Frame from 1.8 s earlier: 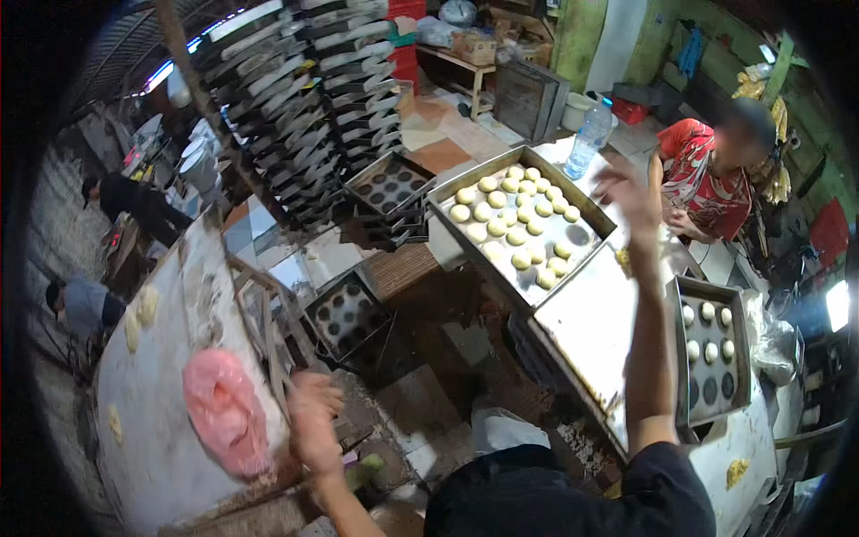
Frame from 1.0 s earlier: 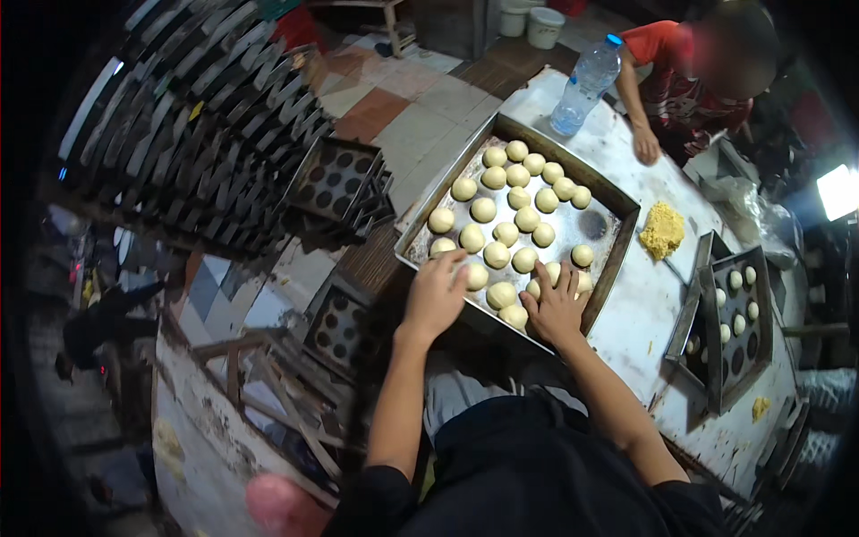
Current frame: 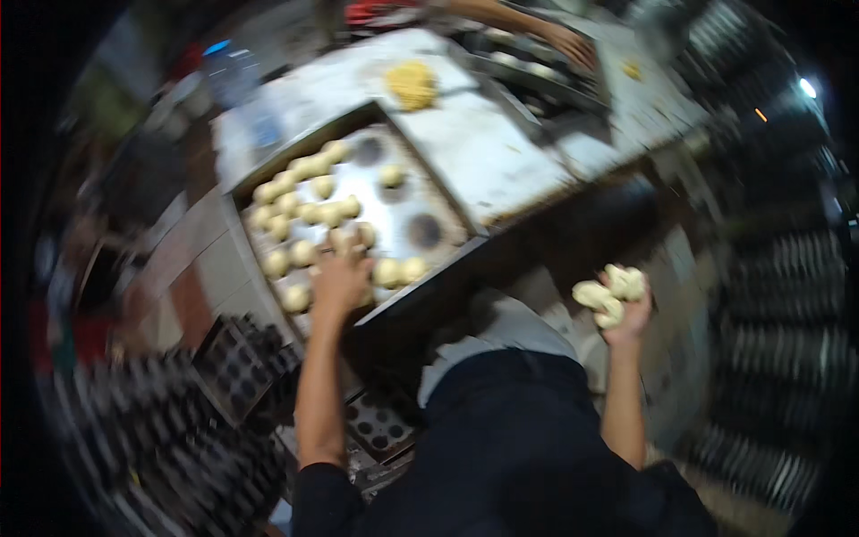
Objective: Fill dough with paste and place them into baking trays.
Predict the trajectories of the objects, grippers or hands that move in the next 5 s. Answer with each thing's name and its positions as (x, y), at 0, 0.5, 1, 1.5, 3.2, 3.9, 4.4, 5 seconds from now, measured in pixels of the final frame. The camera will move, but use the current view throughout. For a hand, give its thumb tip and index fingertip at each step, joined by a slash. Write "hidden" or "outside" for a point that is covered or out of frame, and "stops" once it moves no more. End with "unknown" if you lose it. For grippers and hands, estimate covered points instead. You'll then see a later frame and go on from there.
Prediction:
bunch of dough balls: (609, 293) (630, 276) (644, 257) (694, 235) hidden hidden hidden hidden
bunch of dough balls: (349, 242) (337, 245) (378, 263) (404, 134) hidden hidden hidden hidden
pale dough ball: hidden hidden hidden hidden (710, 173) (739, 253) (733, 185) (736, 183)
left hand: (366, 261)/(354, 229) (339, 237)/(333, 241) (376, 254)/(364, 261) (419, 128)/(408, 123) (714, 181)/(705, 177) (741, 259)/(733, 251) (735, 185)/(729, 183) (735, 185)/(730, 180)
right hand: (649, 275)/(626, 267) (670, 256)/(648, 249) (673, 241)/(658, 237) (715, 231)/(704, 222) (714, 170)/(707, 169) (742, 248)/(742, 250) (734, 181)/(733, 179) (738, 178)/(738, 176)

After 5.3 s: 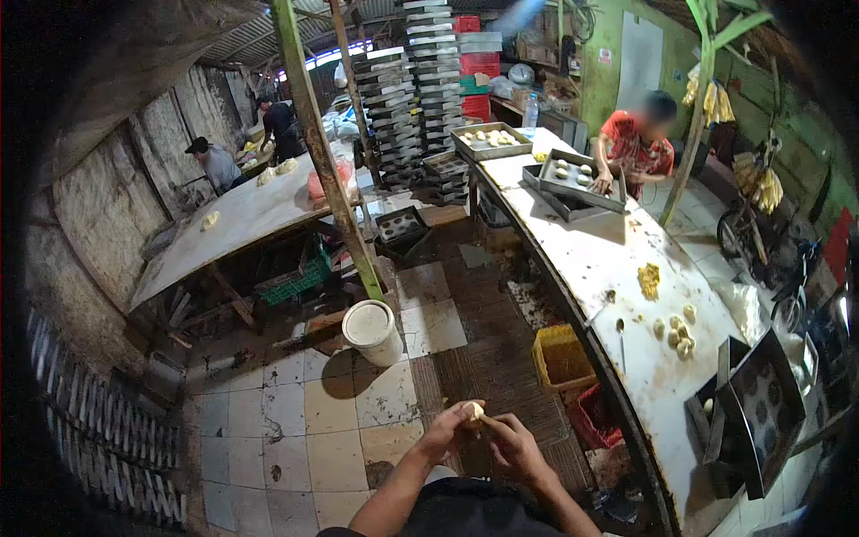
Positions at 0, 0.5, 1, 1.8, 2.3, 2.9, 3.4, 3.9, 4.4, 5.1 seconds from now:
pale dough ball: (474, 412) (517, 377) (515, 321) (568, 315) (513, 342) (555, 361) (680, 405) (658, 418) (650, 451) (654, 442)
pale dough ball: (659, 328) (659, 328) (659, 328) (659, 328) (659, 328) (659, 328) (659, 328) (659, 328) (657, 333) (635, 397)
left hand: (469, 404)/(484, 406) (523, 383)/(525, 396) (513, 309)/(518, 320) (563, 309)/(568, 316) (513, 331)/(530, 339) (562, 351)/(569, 353) (674, 394)/(668, 410) (658, 361)/(664, 357) (647, 331)/(661, 330) (640, 398)/(640, 404)
right hand: (492, 438)/(486, 418) (521, 368)/(525, 366) (641, 305)/(646, 300) (601, 307)/(602, 302) (520, 367)/(535, 325) (563, 387)/(571, 372) (675, 409)/(680, 403) (653, 413)/(660, 412) (659, 435)/(664, 435) (659, 438)/(667, 437)

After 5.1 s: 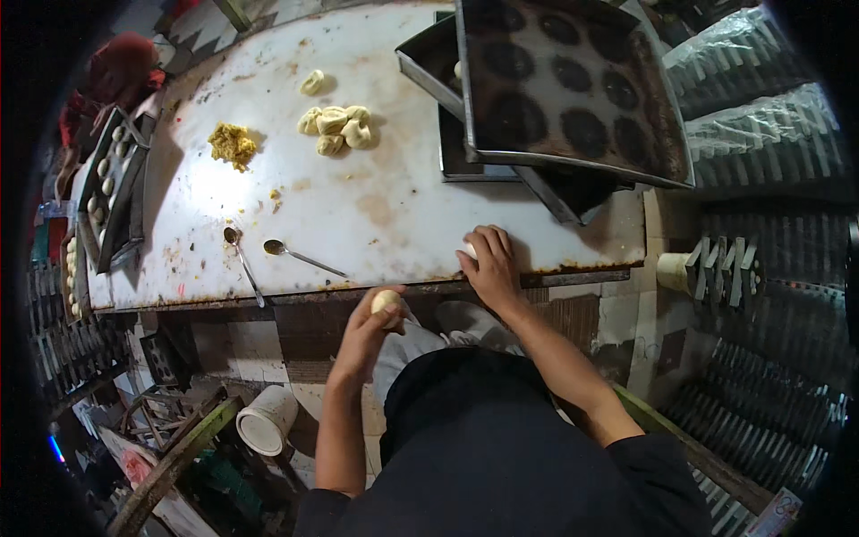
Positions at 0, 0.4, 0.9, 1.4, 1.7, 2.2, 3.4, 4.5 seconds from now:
pale dough ball: (468, 251) (544, 184) (511, 113) hidden hidden hidden (519, 115) (519, 115)
pale dough ball: (387, 303) (418, 315) (304, 354) (236, 262) (216, 254) (270, 210) (510, 283) (525, 227)
pale dough ball: (314, 83) (314, 83) (314, 83) (314, 83) (314, 83) (314, 83) (314, 83) (290, 94)
left hand: (392, 302)/(401, 286) (401, 309)/(415, 290) (299, 350)/(292, 330) (222, 263)/(235, 252) (202, 253)/(213, 245) (258, 223)/(277, 206) (510, 281)/(512, 281) (286, 90)/(293, 82)
right hand: (468, 243)/(475, 230) (558, 186)/(548, 163) (472, 107)/(468, 101) (247, 185)/(254, 169) (255, 155)/(267, 132) (283, 240)/(265, 213) (525, 304)/(524, 285) (502, 221)/(508, 220)

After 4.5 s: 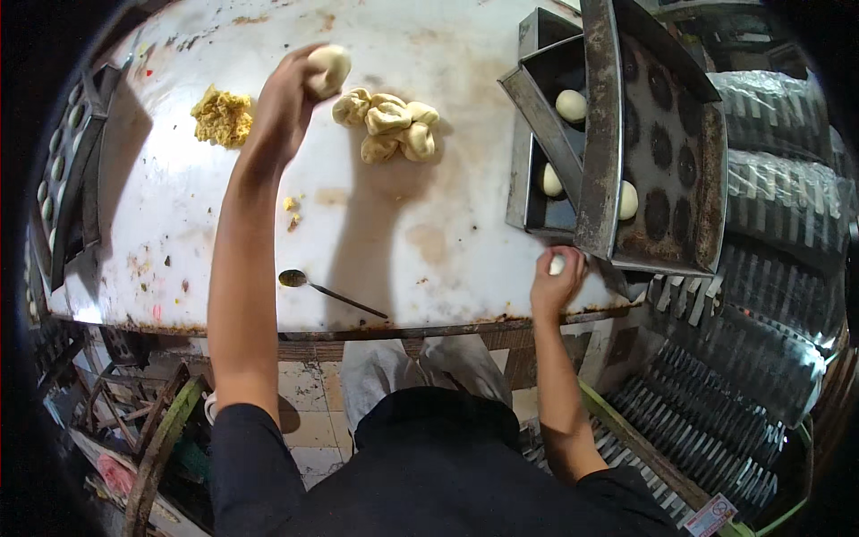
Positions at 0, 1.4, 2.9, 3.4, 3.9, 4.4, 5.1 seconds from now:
pale dough ball: (556, 264) (664, 213) stops
pale dough ball: (329, 68) (468, 373) (556, 425) (692, 445) (607, 361) (528, 291) (527, 288)
pale dough ball: hidden hidden hidden hidden hidden (353, 112) (305, 288)
left hand: (323, 59)/(327, 46) (442, 348)/(448, 336) (544, 406)/(541, 374) (676, 425)/(684, 398) (570, 386)/(563, 372) (373, 199)/(364, 179) (330, 274)/(315, 252)
right hand: (539, 258)/(545, 259) (479, 364)/(469, 343) (543, 408)/(549, 380) (671, 412)/(683, 397) (551, 370)/(542, 356) (517, 276)/(522, 275) (517, 281)/(527, 269)

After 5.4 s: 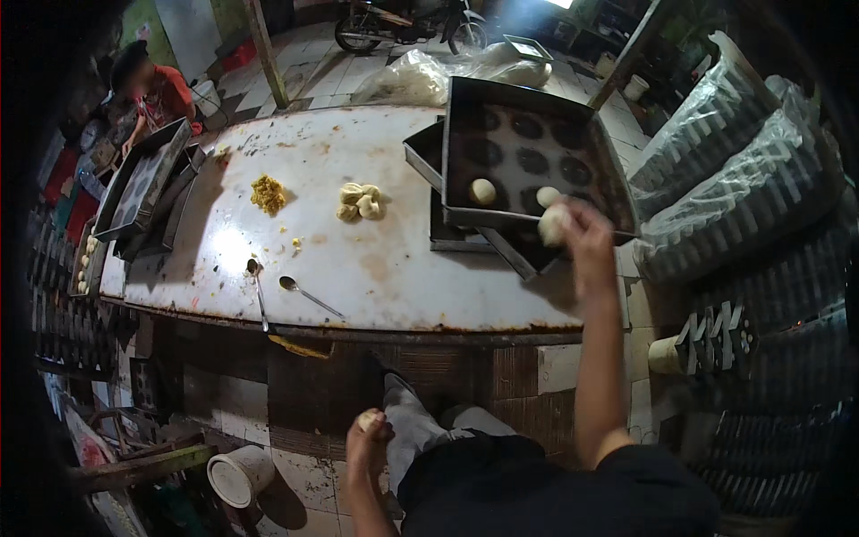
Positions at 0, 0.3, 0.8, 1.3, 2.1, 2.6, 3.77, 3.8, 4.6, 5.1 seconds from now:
pale dough ball: (554, 224) (583, 187) (597, 210) stops
pale dough ball: (370, 422) (345, 420) (294, 405) (237, 304) (313, 296) (468, 324) (450, 325) (460, 313) (464, 304) (476, 251)
pale dough ball: hidden hidden hidden hidden hidden hidden (377, 207) (377, 207) (396, 336) (391, 387)
left hand: (378, 410)/(377, 408) (323, 413)/(336, 402) (283, 387)/(290, 375) (230, 300)/(245, 296) (303, 288)/(325, 280) (458, 312)/(453, 298) (373, 255)/(367, 243) (375, 248)/(368, 236) (401, 326)/(404, 321) (376, 379)/(379, 372)
right hand: (557, 215)/(555, 206) (565, 189)/(577, 182) (476, 179)/(485, 170) (268, 228)/(266, 221) (326, 291)/(312, 276) (487, 345)/(473, 315) (435, 315)/(435, 306) (447, 302)/(449, 296) (458, 301)/(459, 295) (485, 230)/(465, 230)

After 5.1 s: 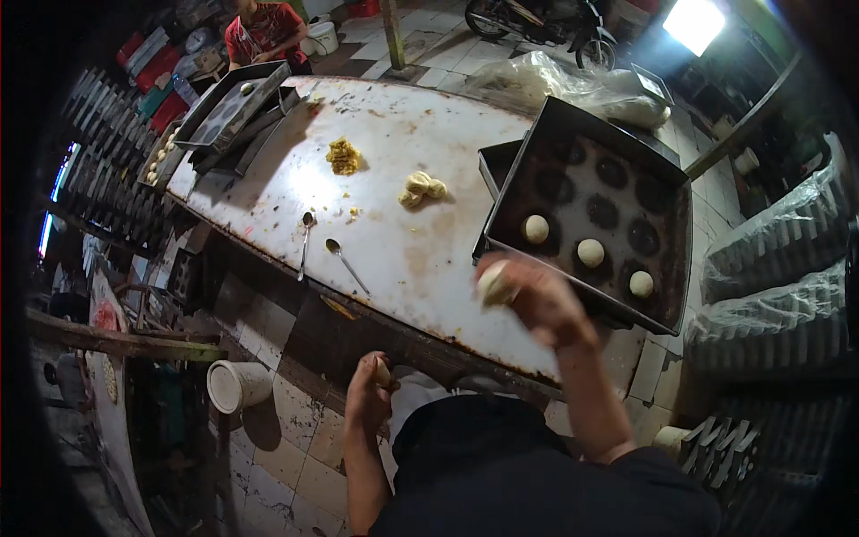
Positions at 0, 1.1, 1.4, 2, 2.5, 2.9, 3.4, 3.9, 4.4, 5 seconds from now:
pale dough ball: (498, 283) hidden hidden (558, 184) stops
pale dough ball: (381, 372) (298, 215) (290, 208) (362, 248) (395, 338) (299, 447) (250, 479) (386, 394) (457, 329) (504, 310)
left hand: (371, 359)/(378, 353) (290, 218)/(304, 215) (290, 208)/(300, 207) (358, 247)/(376, 248) (378, 327)/(400, 318) (284, 445)/(297, 423) (239, 469)/(246, 455) (377, 386)/(391, 386) (422, 308)/(428, 296) (457, 187)/(465, 180)
right hand: (509, 268)/(491, 261) (359, 158)/(364, 145) (359, 173)/(363, 161) (374, 253)/(374, 242) (421, 366)/(408, 324) (312, 453)/(293, 420) (267, 482)/(259, 467) (395, 387)/(397, 375) (460, 324)/(465, 315) (498, 313)/(504, 314)

